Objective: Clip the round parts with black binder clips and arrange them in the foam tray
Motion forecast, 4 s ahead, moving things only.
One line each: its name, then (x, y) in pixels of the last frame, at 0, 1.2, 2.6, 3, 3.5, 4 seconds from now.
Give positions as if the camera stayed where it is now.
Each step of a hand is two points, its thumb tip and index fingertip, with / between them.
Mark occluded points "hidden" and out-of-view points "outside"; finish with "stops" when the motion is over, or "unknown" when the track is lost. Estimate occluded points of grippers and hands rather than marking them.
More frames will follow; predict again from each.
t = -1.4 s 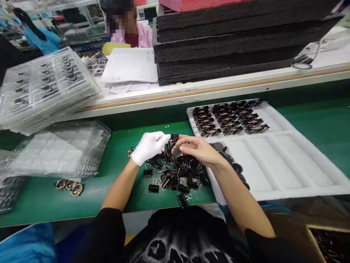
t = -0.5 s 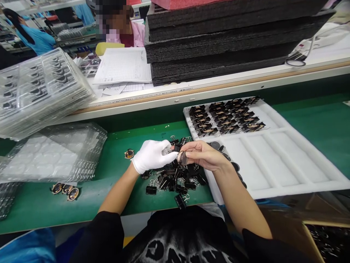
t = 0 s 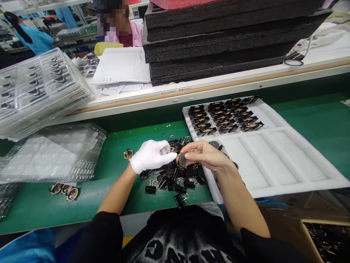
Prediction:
gold watch case with dark disc: (182, 159) (186, 135) (182, 163) (178, 160) (183, 161) (185, 157)
black binder clip: (176, 153) (178, 138) (188, 172) (185, 164) (191, 163) (192, 160)
black binder clip: hidden hidden (169, 145) (173, 152) (173, 147) (178, 154)
left hand: (174, 156)/(165, 156) (174, 141)/(172, 145) (165, 140)/(161, 147) (174, 149)/(167, 154) (170, 143)/(166, 147) (176, 148)/(170, 153)
right hand: (184, 156)/(180, 153) (188, 135)/(187, 134) (180, 156)/(176, 155) (175, 161)/(172, 158) (180, 160)/(178, 154) (180, 161)/(183, 152)

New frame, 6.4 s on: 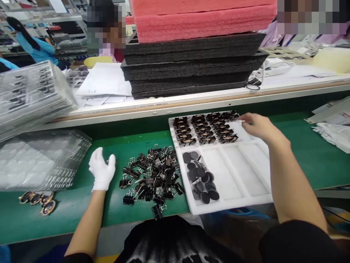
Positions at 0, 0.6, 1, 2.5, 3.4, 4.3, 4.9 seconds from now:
gold watch case: (114, 164) (115, 167) (123, 154) (151, 160) (146, 169) (154, 165) (150, 168)
dark round disc: hidden (187, 159) (151, 167) (151, 161) (147, 171) (155, 166) (151, 169)
black binder clip: hidden hidden hidden (140, 160) (146, 161) (149, 165) (154, 163)
left hand: (112, 156)/(104, 150) (119, 169)/(117, 162) (120, 157)/(121, 159) (138, 161)/(128, 165) (145, 162)/(133, 165) (146, 168)/(135, 170) (134, 157)/(129, 163)
right hand: (242, 124)/(237, 121) (189, 160)/(188, 159) (155, 168)/(151, 168) (148, 160)/(151, 157) (144, 172)/(145, 167) (152, 168)/(152, 162) (149, 170)/(153, 160)

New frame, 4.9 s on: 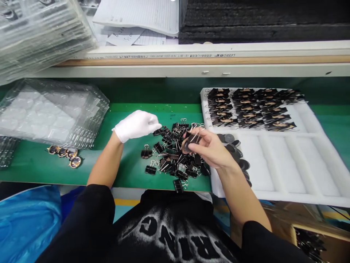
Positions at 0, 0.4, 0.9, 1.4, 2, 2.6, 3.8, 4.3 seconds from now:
gold watch case: (189, 144) (184, 143) (189, 145) (198, 131) (198, 129) (183, 135) (308, 101) (300, 99)
dark round disc: (189, 145) (184, 146) (189, 147) (198, 131) (198, 128) (183, 133) (309, 100) (300, 98)
black binder clip: (194, 139) (187, 142) (185, 147) (207, 126) (207, 127) (191, 138) (317, 102) (306, 99)
black binder clip: (163, 131) (173, 130) (179, 135) (184, 131) (191, 132) (177, 133) (298, 103) (292, 100)
left hand: (162, 128)/(154, 133) (180, 133)/(173, 129) (180, 136)/(164, 143) (178, 134)/(170, 140) (184, 134)/(175, 142) (174, 124)/(181, 128) (155, 108)/(147, 117) (156, 107)/(148, 117)
right hand: (188, 146)/(190, 134) (177, 155)/(183, 143) (178, 156)/(183, 145) (198, 130)/(201, 125) (195, 130)/(204, 127) (196, 142)/(181, 122) (309, 99)/(314, 101) (312, 101)/(330, 95)

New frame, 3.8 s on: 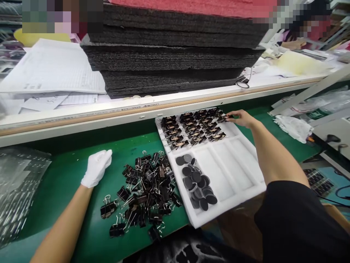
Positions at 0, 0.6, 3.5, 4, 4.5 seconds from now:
gold watch case: hidden hidden (107, 179) (123, 184) (129, 180)
left hand: (111, 152)/(103, 165) (111, 151)/(105, 165) (111, 178)/(110, 171) (133, 179)/(140, 174) (134, 180)/(145, 164)

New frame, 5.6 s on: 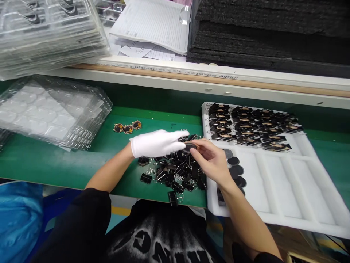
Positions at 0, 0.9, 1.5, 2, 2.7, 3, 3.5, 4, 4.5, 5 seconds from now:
gold watch case: (190, 144) (192, 148) (194, 149) (200, 142) (221, 141) (201, 150) (201, 148) (207, 150) (202, 147) (215, 154)
dark round disc: (189, 148) (192, 150) (194, 151) (200, 143) (221, 140) (201, 151) (201, 150) (207, 152) (201, 150) (215, 155)
black binder clip: hidden (167, 131) (188, 140) (191, 142) (216, 147) (197, 160) (206, 156) (214, 153) (218, 157) (223, 161)
black binder clip: hidden hidden hidden hidden (151, 139) (175, 139) (191, 140) (197, 149) (193, 145) (207, 153)
left hand: (181, 145)/(184, 137) (167, 126)/(162, 133) (191, 145)/(176, 148) (189, 141)/(179, 146) (154, 143)/(143, 142) (173, 135)/(163, 144) (192, 147)/(181, 142) (190, 146)/(182, 150) (190, 133)/(189, 141) (193, 153)/(197, 145)
right hand: (192, 148)/(190, 142) (195, 151)/(192, 146) (194, 153)/(192, 147) (201, 144)/(199, 139) (222, 136)/(219, 134) (200, 151)/(194, 147) (197, 150)/(193, 145) (199, 152)/(199, 145) (196, 151)/(192, 147) (196, 165)/(194, 138)

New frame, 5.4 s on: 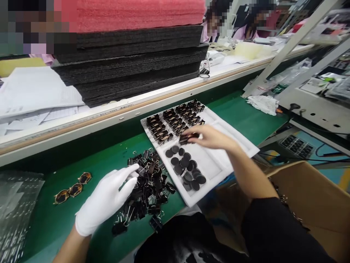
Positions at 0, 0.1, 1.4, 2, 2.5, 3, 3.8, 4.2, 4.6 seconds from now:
gold watch case: (189, 137) (208, 114) (197, 116) hidden hidden hidden hidden hidden hidden
gold watch case: (85, 178) (85, 178) hidden (89, 176) (110, 171) (122, 173) (140, 156) (139, 162) (134, 177)
dark round disc: (189, 136) (208, 114) (197, 115) hidden hidden hidden hidden hidden hidden
dark round disc: hidden hidden hidden (180, 162) (127, 167) (126, 174) (141, 157) (141, 163) (137, 177)
black binder clip: (195, 135) (213, 113) (199, 115) hidden hidden hidden hidden hidden hidden
black binder clip: (184, 140) (203, 117) (195, 117) hidden hidden hidden hidden hidden hidden
black binder clip: hidden hidden hidden hidden hidden hidden (130, 169) (123, 163) (131, 166)
left hand: (134, 181)/(139, 167) (132, 180)/(136, 168) (94, 180)/(96, 175) (94, 181)/(87, 177) (111, 168)/(115, 169) (128, 172)/(136, 163) (130, 171)/(130, 171) (124, 169)/(124, 167) (132, 167)/(128, 163)
right hand: (188, 140)/(181, 136) (207, 118)/(202, 114) (183, 158)/(180, 154) (177, 165)/(182, 163) (130, 169)/(130, 166) (137, 179)/(124, 184) (141, 157)/(141, 152) (139, 164)/(138, 158) (136, 178)/(134, 174)

